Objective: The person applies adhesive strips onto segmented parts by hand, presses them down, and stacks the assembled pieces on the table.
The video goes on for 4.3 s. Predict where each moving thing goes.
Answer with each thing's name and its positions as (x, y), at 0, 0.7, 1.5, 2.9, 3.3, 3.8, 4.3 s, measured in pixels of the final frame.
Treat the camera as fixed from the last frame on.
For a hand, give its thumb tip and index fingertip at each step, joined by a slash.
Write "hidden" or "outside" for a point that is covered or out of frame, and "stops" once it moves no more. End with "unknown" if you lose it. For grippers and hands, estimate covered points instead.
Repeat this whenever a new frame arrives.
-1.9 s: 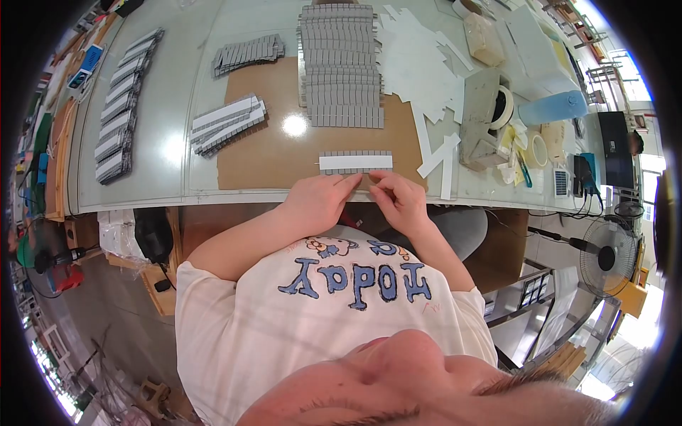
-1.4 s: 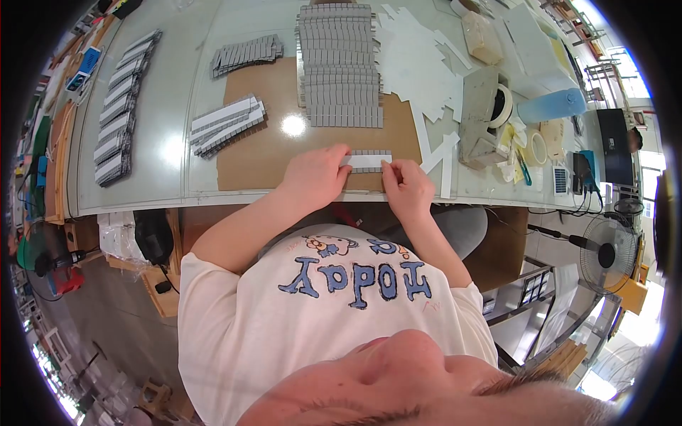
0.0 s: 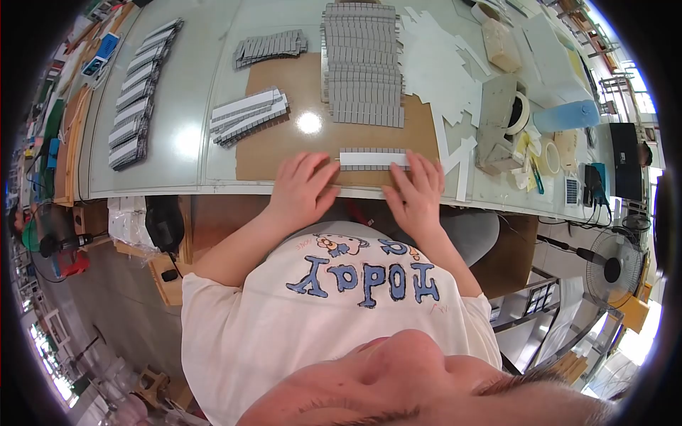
gray segmented strip with white backing: (374, 159) (364, 161) (248, 109) stops
gray segmented strip: hidden hidden (379, 140) (369, 156) stops
white paper strip: (458, 155) (458, 155) (458, 155) (380, 211) stops
left hand: (331, 187)/(336, 164) (324, 215)/(327, 209) (213, 128)/(202, 147) (357, 195)/(361, 171) (357, 195)/(361, 171) (361, 197)/(366, 171) (362, 200)/(367, 170)
right hand: (387, 189)/(394, 166) (378, 200)/(386, 172) (398, 181)/(414, 151) (372, 188)/(377, 185) (372, 187)/(378, 185) stops

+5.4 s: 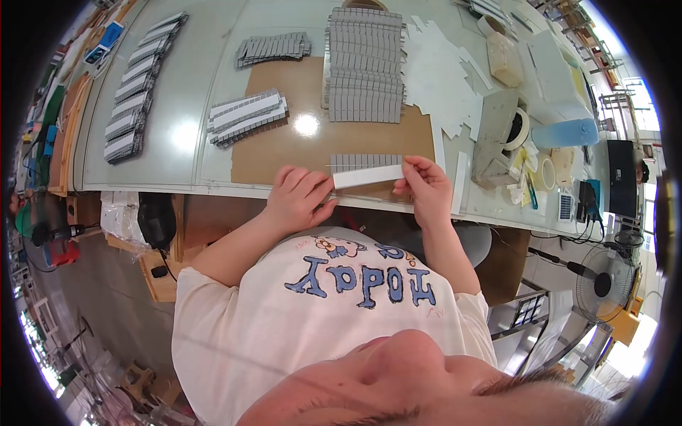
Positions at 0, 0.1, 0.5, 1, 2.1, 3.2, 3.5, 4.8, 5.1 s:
left hand: (332, 199)/(334, 181) (332, 199)/(334, 180) (333, 199)/(334, 180) (333, 199)/(334, 178) (330, 201)/(333, 183) (353, 190)/(352, 190) (363, 173)/(360, 164) (314, 178)/(307, 174) (330, 205)/(335, 177)
right hand: (404, 166)/(402, 158) (403, 159)/(401, 155) (397, 158)/(395, 155) (396, 159)/(395, 155) (532, 162)/(529, 161) (389, 188)/(389, 189) (396, 173)/(397, 176) (391, 193)/(400, 174) unknown

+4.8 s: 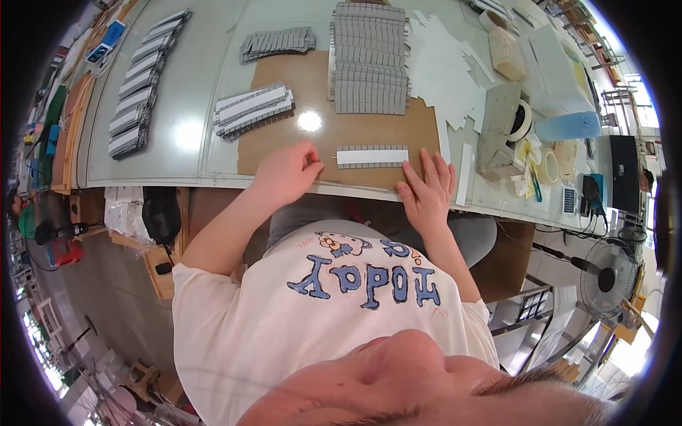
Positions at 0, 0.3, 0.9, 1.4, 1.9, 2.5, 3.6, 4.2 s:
gray segmented strip: (372, 157) (372, 156) (319, 181) (255, 103) stops
white paper strip: (372, 157) (372, 156) (319, 181) (257, 105) stops
gray segmented strip: hidden hidden hidden (371, 104) (391, 137) (367, 151) stops
white paper strip: (443, 138) (443, 138) (443, 138) (443, 138) (443, 138) (435, 164) (364, 152) (364, 153)
left hand: (320, 169)/(313, 165) (337, 196)/(342, 167) (297, 191)/(305, 201) (231, 111)/(218, 128) (351, 173)/(345, 146) (339, 200)/(341, 166) (331, 192)/(333, 166) (332, 192)/(332, 165)

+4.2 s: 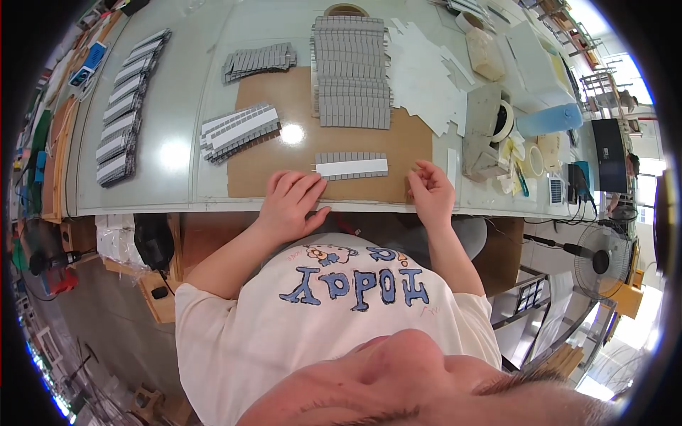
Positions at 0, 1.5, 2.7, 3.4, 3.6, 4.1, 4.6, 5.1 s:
left hand: (324, 209)/(322, 183) (320, 208)/(321, 187) (346, 178)/(341, 175) (345, 175)/(331, 172) (345, 176)/(331, 173) (305, 198)/(300, 184) (321, 215)/(323, 180) (318, 213)/(316, 192)
right hand: (410, 173)/(414, 164) (495, 200)/(493, 201) (377, 172)/(382, 175) (370, 192)/(377, 173) (382, 193)/(391, 173) (377, 196)/(386, 173) (378, 192)/(383, 171) (502, 154)/(499, 155)

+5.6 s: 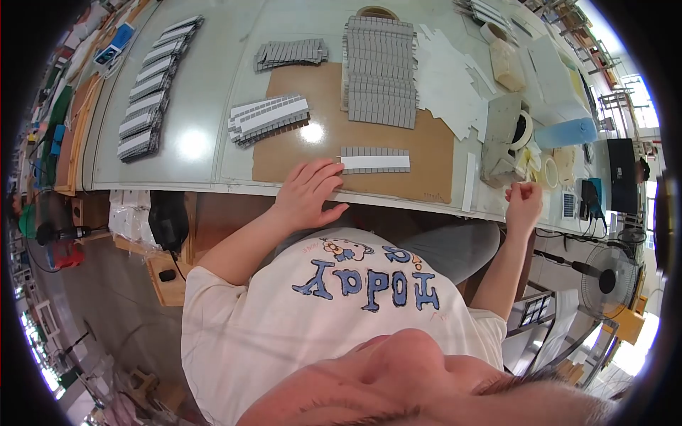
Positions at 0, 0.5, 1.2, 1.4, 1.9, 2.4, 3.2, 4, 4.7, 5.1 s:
gray segmented strip: (375, 160) (375, 160) (375, 160) (375, 160) (372, 162) (362, 184) (356, 195) (271, 112) stops
white paper strip: (375, 162) (375, 162) (375, 162) (375, 162) (372, 165) (362, 184) (356, 194) (271, 113) stops
gray segmented strip: hidden hidden hidden hidden hidden hidden (359, 178) (365, 182) (374, 169) (372, 169)
white paper strip: (469, 182) (469, 182) (469, 182) (469, 182) (469, 182) (469, 182) (469, 182) (472, 163) (467, 186) (378, 212)
left hand: (342, 204)/(337, 183) (341, 203)/(337, 181) (340, 203)/(344, 169) (342, 204)/(344, 169) (340, 204)/(342, 177) (327, 207)/(334, 210) (329, 198)/(340, 202) (279, 150)/(264, 152) (354, 207)/(360, 181) (351, 206)/(359, 183)
right hand: (514, 183)/(520, 184) (380, 188)/(370, 180) (360, 188)/(354, 173) (358, 193)/(362, 169) (380, 187)/(387, 167) (376, 204)/(380, 186) (375, 211)/(377, 186) (453, 178)/(462, 169) (464, 216)/(466, 207) (408, 199)/(406, 193)

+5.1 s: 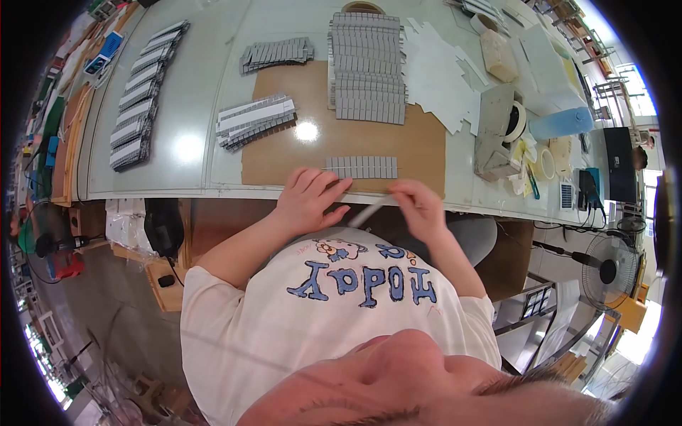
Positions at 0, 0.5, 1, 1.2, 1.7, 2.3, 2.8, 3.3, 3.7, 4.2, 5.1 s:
white paper strip: (370, 211) (357, 209) (356, 210) (356, 210) (369, 209) (361, 166) stops
right hand: (399, 196)/(398, 190) (366, 195)/(367, 190) (367, 198)/(368, 191) (367, 196)/(367, 190) (396, 189)/(394, 183) (393, 159)/(395, 158) (391, 159)/(392, 158) (445, 173)/(449, 167) (515, 155)/(515, 157) (512, 198)/(511, 200) (364, 201)/(368, 197)

